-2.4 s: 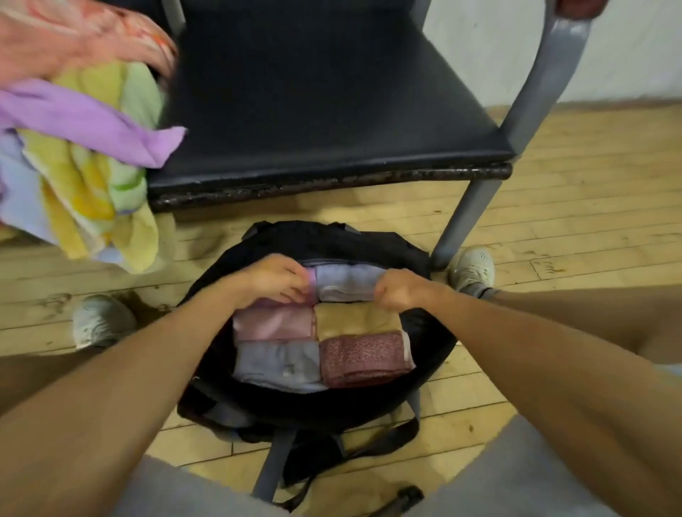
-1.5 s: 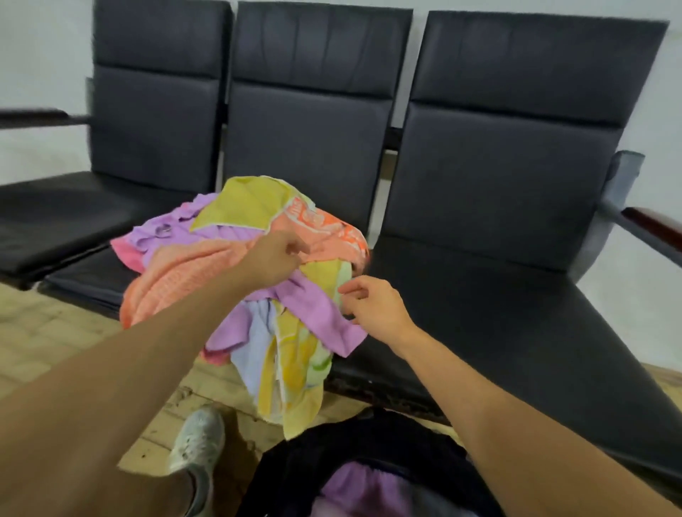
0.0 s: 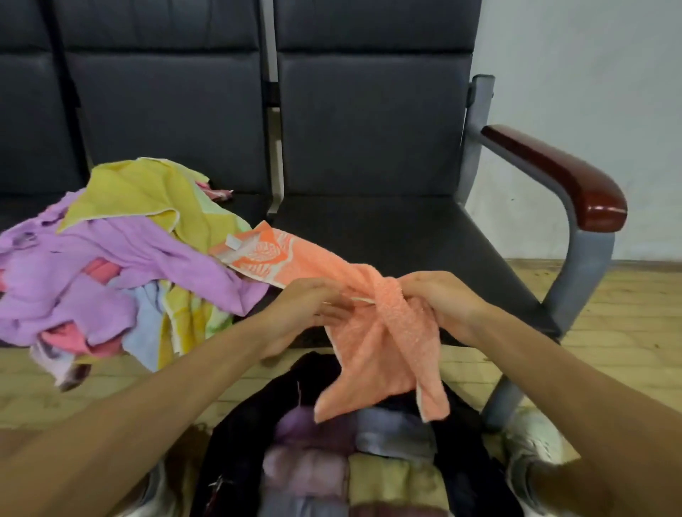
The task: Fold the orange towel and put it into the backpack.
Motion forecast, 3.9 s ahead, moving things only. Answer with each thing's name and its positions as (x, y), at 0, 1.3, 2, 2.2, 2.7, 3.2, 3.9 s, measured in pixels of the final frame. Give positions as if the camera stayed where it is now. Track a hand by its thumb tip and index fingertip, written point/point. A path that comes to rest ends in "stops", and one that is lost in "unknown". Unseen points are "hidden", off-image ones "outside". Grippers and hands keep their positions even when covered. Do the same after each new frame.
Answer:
orange towel: (368, 320) (303, 346) (332, 356) (330, 366) (315, 323) (321, 345) (322, 346)
left hand: (342, 295)/(355, 296) (287, 335)/(292, 313) (254, 328)/(265, 323) (259, 349)/(272, 348) (255, 327)/(262, 331) (223, 283)/(235, 278) (217, 289)/(221, 295)
right hand: (390, 288)/(385, 294) (326, 320)/(329, 329) (384, 341)/(384, 329) (369, 338)/(371, 342) (383, 303)/(375, 283) (396, 282)/(396, 281) (401, 303)/(412, 311)

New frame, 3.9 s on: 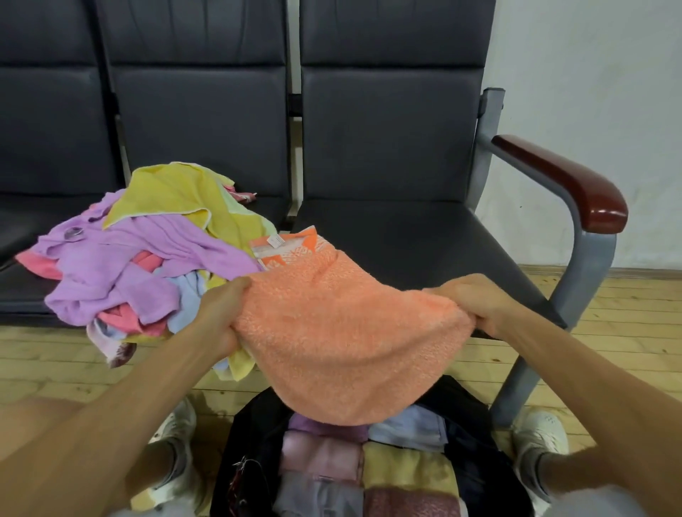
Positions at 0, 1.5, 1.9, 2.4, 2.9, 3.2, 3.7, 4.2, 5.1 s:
orange towel: (346, 330) (365, 325) (356, 318) (360, 345) (358, 336) (353, 336) (393, 355) (398, 389) (371, 355)
left hand: (253, 278)/(256, 283) (275, 254)/(273, 263) (264, 236)/(274, 229) (254, 250)/(270, 252) (274, 259)/(270, 263) (304, 297)/(307, 301) (336, 281)/(351, 292) (318, 252)/(332, 258) (256, 256)/(262, 255)
right hand: (418, 294)/(428, 302) (477, 247)/(496, 227) (497, 260)/(483, 249) (479, 280)/(478, 263) (458, 265)/(455, 278) (401, 302)/(391, 296) (445, 282)/(424, 288) (489, 255)/(477, 260) (502, 270)/(499, 275)

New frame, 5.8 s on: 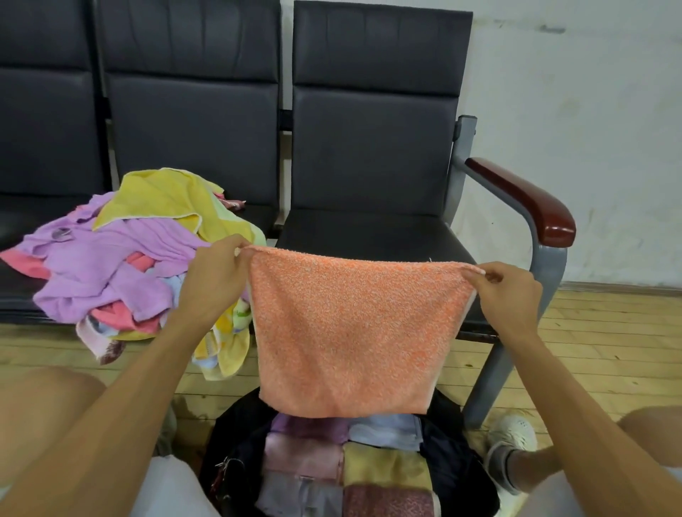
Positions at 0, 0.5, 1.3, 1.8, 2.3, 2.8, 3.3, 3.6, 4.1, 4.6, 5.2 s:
orange towel: (354, 330) (332, 320) (313, 330) (335, 331) (339, 303) (350, 304) (348, 317) (351, 319) (336, 312) (349, 314) (362, 283)
left hand: (248, 247)/(253, 251) (273, 231)/(283, 236) (277, 237)/(283, 237) (257, 230)/(269, 233) (255, 221)/(259, 215) (270, 224)/(276, 226) (256, 231)/(263, 231) (243, 243)/(251, 243) (225, 229)/(235, 231) (250, 231)/(258, 232) (292, 212)/(301, 210)
right hand: (469, 267)/(471, 266) (424, 259)/(428, 259) (349, 337)/(357, 322) (382, 291)/(387, 296) (433, 242)/(428, 255) (431, 240)/(427, 242) (450, 258)/(442, 268) (456, 256)/(455, 255) (443, 255)/(449, 243) (465, 251)/(465, 251) (443, 211)/(431, 205)

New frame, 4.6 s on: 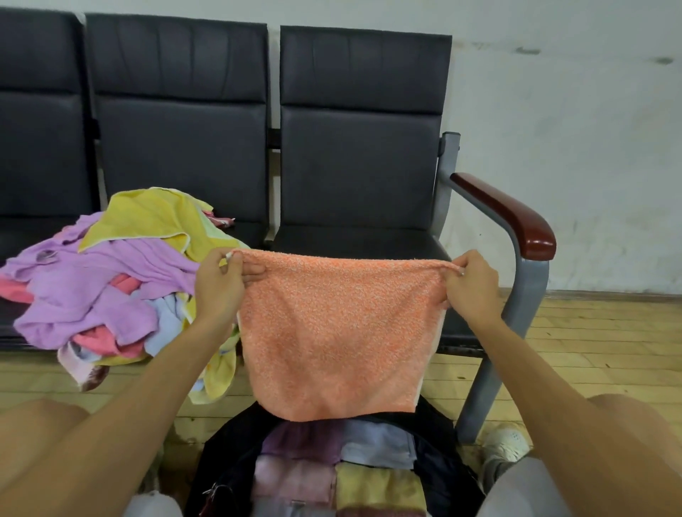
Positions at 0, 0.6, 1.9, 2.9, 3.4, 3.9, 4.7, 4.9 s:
orange towel: (336, 333) (350, 300) (345, 297) (346, 302) (349, 310) (380, 320) (361, 314) (350, 303)
left hand: (234, 252)/(243, 253) (279, 231)/(288, 229) (282, 282)/(286, 278) (282, 309)/(261, 309) (311, 255)/(304, 251) (399, 302)/(402, 306) (313, 310)/(332, 308) (303, 300)/(309, 295)
right hand: (448, 267)/(448, 268) (428, 227)/(416, 221) (418, 287)/(406, 282) (424, 310)/(430, 308) (393, 316)/(403, 315) (411, 310)/(412, 317) (378, 291)/(382, 296) (362, 269)/(370, 266)

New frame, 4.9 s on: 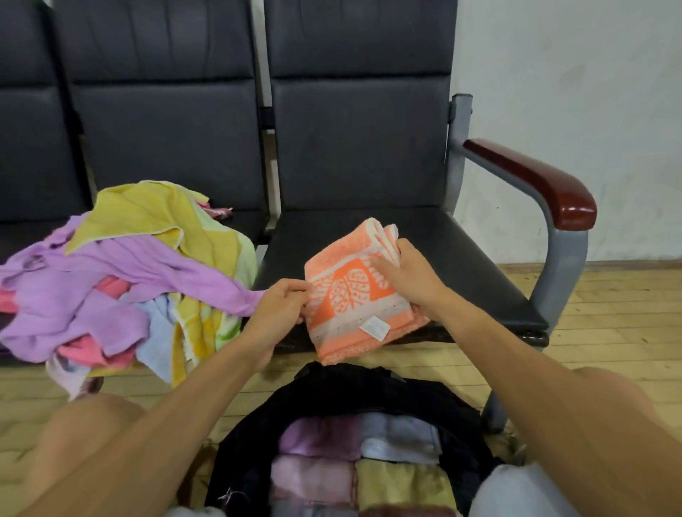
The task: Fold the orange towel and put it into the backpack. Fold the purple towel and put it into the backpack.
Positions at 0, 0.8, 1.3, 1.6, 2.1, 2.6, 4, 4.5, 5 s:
orange towel: (359, 293) (359, 311) (379, 282) (368, 323) (354, 307) (343, 353) (317, 425) (321, 421) (317, 427)
left hand: (305, 293)/(312, 287) (324, 288)/(330, 295) (314, 296)/(334, 265) (332, 298)/(322, 311) (319, 289)/(317, 282) (301, 328)/(301, 323) (285, 431)/(280, 424) (296, 429)/(289, 426) (266, 363)/(277, 359)
right hand: (370, 253)/(380, 249) (388, 294)/(378, 286) (434, 259)/(408, 263) (400, 274)/(388, 295) (393, 265)/(381, 285) (382, 363)/(376, 351) (348, 426)/(344, 429) (357, 428)/(359, 430) (320, 343)/(317, 357)

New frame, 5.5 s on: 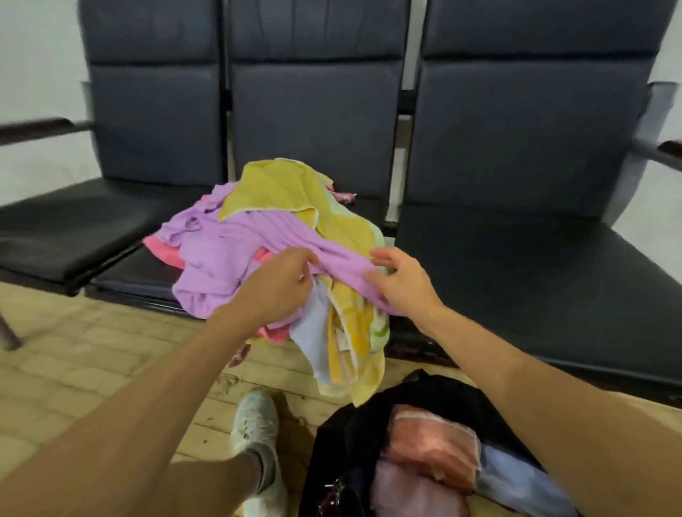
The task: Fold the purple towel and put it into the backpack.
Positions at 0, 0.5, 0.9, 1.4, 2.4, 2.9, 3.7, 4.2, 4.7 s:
purple towel: (293, 240) (298, 241) (362, 259) (389, 283) (414, 327) (463, 331) (445, 346) (439, 346) (457, 355)
left hand: (303, 278)/(314, 265) (332, 272)/(337, 233) (395, 273)/(384, 250) (543, 281)/(535, 291) (414, 328)/(423, 330) (431, 268)/(440, 275) (412, 283)/(431, 286) (389, 248)/(409, 265) (399, 280)/(401, 279)
right hand: (366, 272)/(369, 254) (394, 253)/(379, 257) (533, 254)/(522, 252) (633, 269)/(613, 272) (537, 359)/(529, 330) (592, 295)/(562, 288) (628, 322)/(605, 300) (641, 315)/(612, 289) outside

